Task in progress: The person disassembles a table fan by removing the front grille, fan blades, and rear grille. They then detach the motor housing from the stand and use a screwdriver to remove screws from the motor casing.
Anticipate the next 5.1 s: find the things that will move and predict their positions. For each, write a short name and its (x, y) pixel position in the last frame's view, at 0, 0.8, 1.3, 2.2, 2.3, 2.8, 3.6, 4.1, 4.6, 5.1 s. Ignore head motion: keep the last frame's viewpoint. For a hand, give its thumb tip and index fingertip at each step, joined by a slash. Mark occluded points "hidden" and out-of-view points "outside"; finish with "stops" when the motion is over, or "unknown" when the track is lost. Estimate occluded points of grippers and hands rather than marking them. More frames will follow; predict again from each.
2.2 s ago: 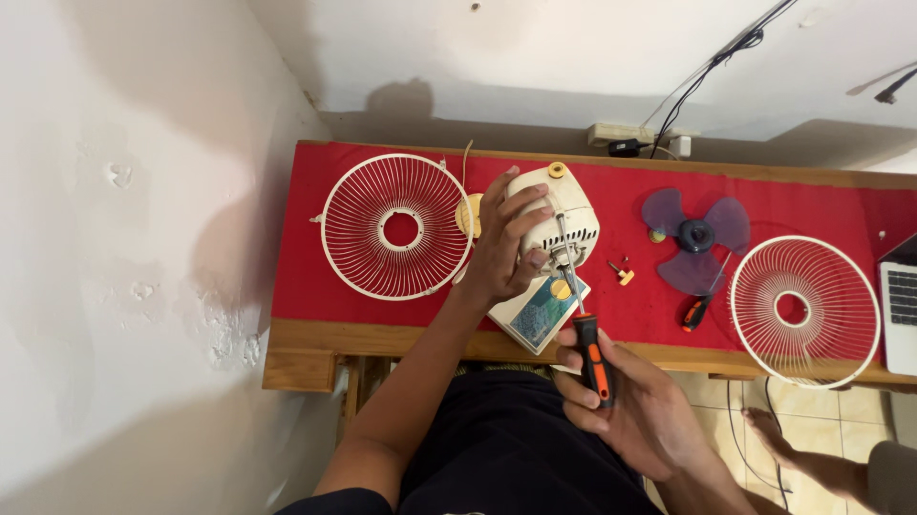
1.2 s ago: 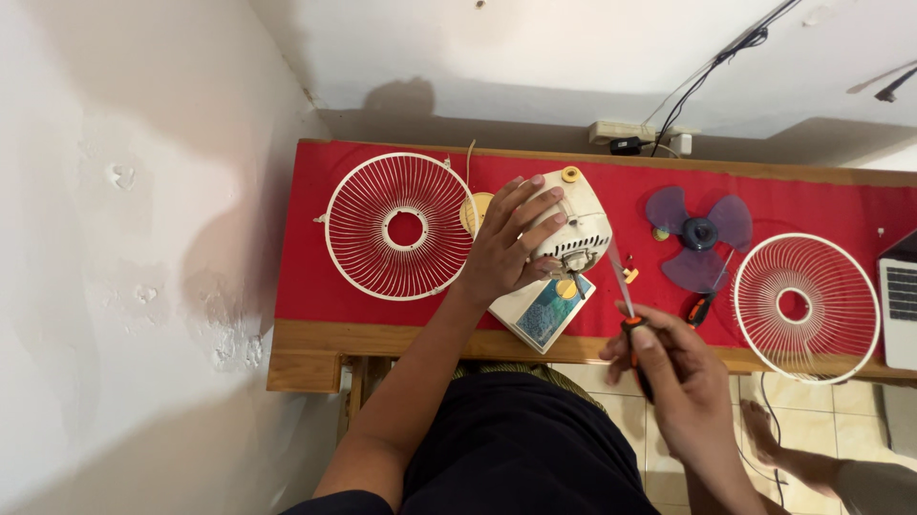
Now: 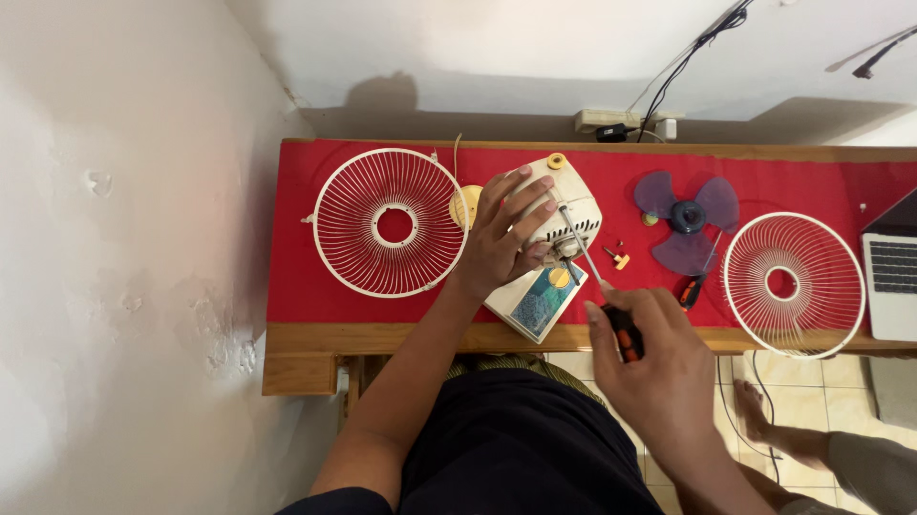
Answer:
black and orange screwdriver: (605, 289) (607, 289) (606, 291) (606, 287) (604, 286) (607, 276) (594, 275) (601, 264) (618, 245) (585, 252)
right hand: (596, 316)/(616, 300) (591, 314)/(612, 259) (595, 316)/(617, 255) (598, 302)/(616, 248) (586, 302)/(603, 249) (609, 280)/(596, 248) (583, 303)/(593, 259) (600, 279)/(594, 247) (622, 254)/(622, 245) (562, 222)/(574, 201)

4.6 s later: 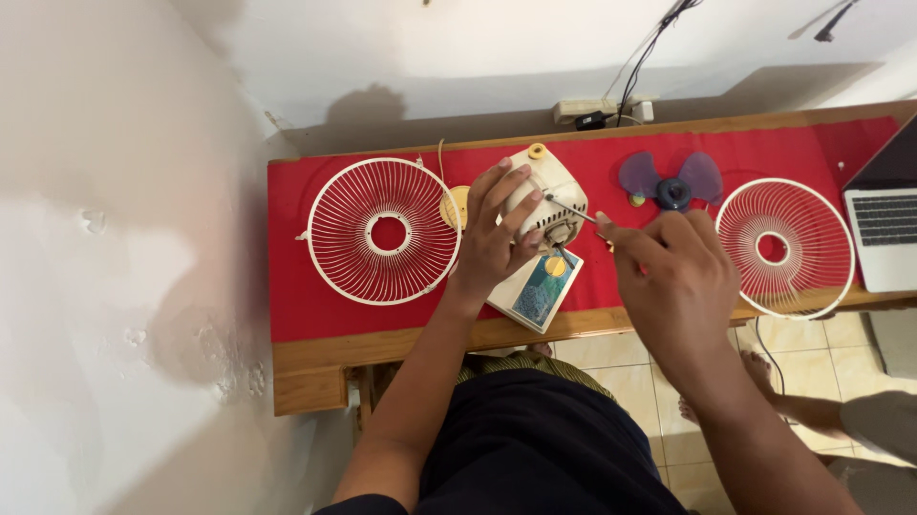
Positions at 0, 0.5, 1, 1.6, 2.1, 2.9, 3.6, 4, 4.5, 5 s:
black and orange screwdriver: (608, 226) (576, 236) (580, 226) (587, 209) (595, 195) (602, 188) (594, 195) (610, 195) (600, 198) (621, 178)
right hand: (613, 235)/(612, 226) (551, 210)/(560, 188) (548, 212)/(564, 172) (546, 200)/(566, 161) (547, 201)/(563, 163) (548, 200)/(570, 174) (554, 199)/(570, 178) (551, 204)/(573, 171) (544, 200)/(572, 166) (549, 204)/(572, 156)

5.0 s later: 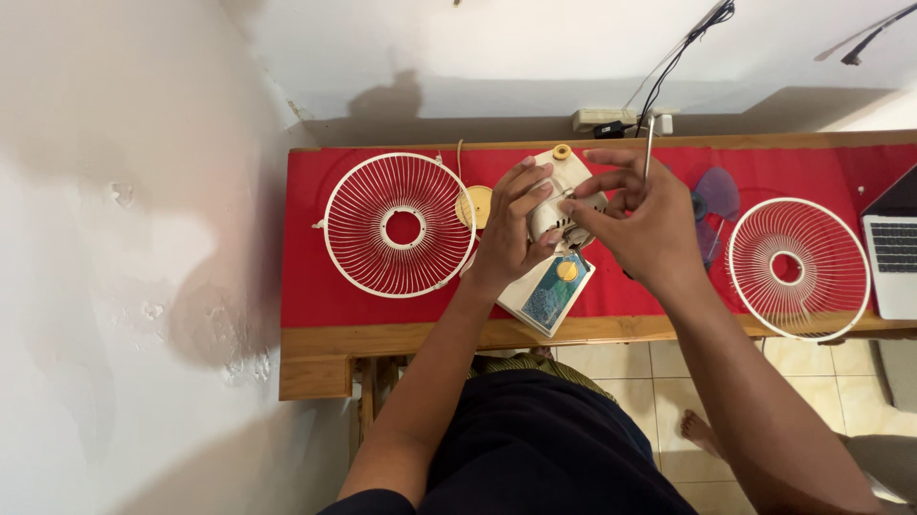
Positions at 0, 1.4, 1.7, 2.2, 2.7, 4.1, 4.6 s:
black and orange screwdriver: (645, 182) (635, 195) (636, 193) (643, 190) (645, 192) (671, 267) (667, 260)
right hand: (571, 203)/(596, 157) (576, 201)/(605, 155) (568, 202)/(600, 161) (573, 201)/(604, 165) (570, 200)/(603, 160) (639, 246)/(651, 249) (651, 248)/(670, 242)

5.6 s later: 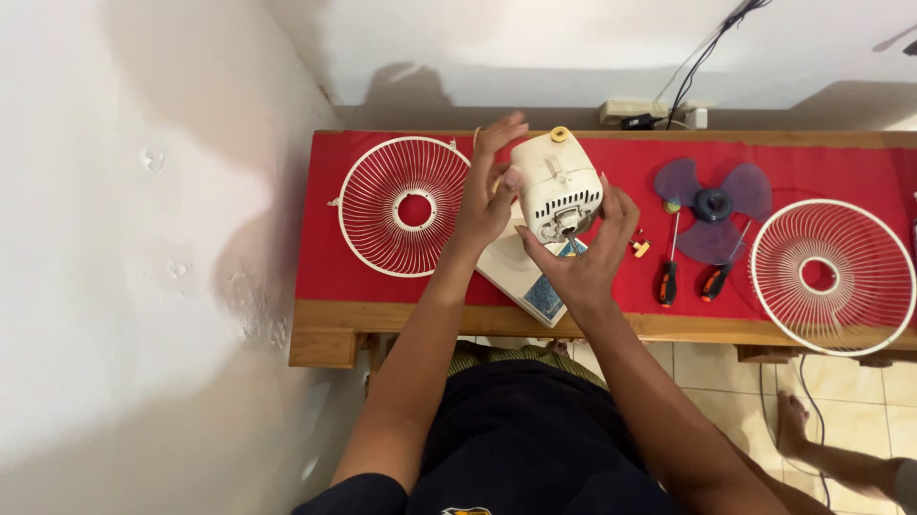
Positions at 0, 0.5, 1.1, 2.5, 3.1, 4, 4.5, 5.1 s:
cream table fan body with motor housing and base: (549, 226) (549, 225) (546, 230) (558, 225) (542, 235) (551, 246) (550, 240) (546, 240)
left hand: (517, 172)/(524, 134) (525, 165)/(544, 139) (534, 169)/(560, 137) (541, 203)/(533, 168) (526, 199)/(549, 205) (582, 268)/(527, 167) (553, 243)/(535, 220) (566, 266)/(540, 212)
right hand: (526, 230)/(606, 179) (527, 231)/(603, 181) (529, 238)/(599, 187) (557, 204)/(624, 147) (609, 153)/(568, 149) (621, 173)/(570, 159) (626, 155)/(573, 140) (524, 250)/(611, 158)

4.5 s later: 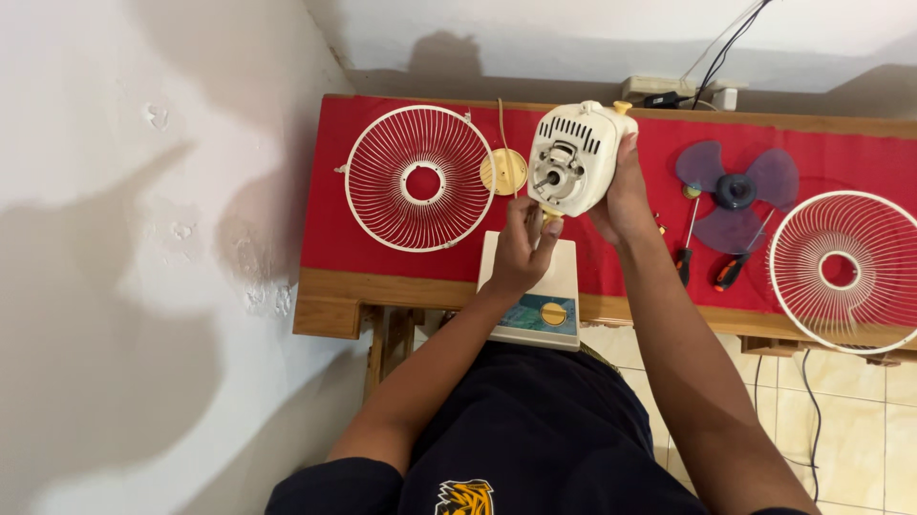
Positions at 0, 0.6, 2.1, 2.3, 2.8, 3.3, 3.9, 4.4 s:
cream table fan body with motor housing and base: (556, 222) (551, 222) (550, 219) (552, 222) (548, 222) (545, 220) (537, 216) (537, 221)
left hand: (559, 226)/(542, 202) (571, 250)/(547, 193) (585, 201)/(565, 138) (589, 205)/(565, 139) (601, 207)/(560, 115) (586, 194)/(537, 105) (556, 185)/(501, 101) (555, 199)/(497, 121)
right hand: (639, 135)/(585, 120) (527, 230)/(622, 139) (538, 236)/(555, 206) (541, 237)/(555, 211) (521, 238)/(527, 204) (512, 240)/(518, 215) (507, 238)/(526, 201) (509, 240)/(532, 213)

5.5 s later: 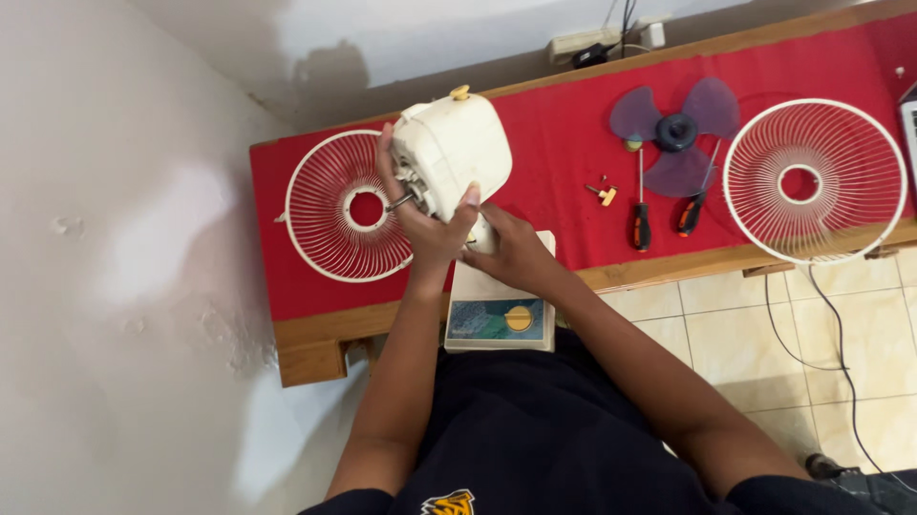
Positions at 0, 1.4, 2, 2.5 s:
black and orange screwdriver: (699, 192) (700, 240) (506, 88) (527, 66)
left hand: (473, 188)/(387, 129) (489, 188)/(388, 112) (503, 199)/(396, 124) (500, 185)/(427, 121)
right hand: (460, 256)/(467, 211) (707, 253)/(688, 262) (460, 154)/(503, 110) (489, 121)/(520, 93)

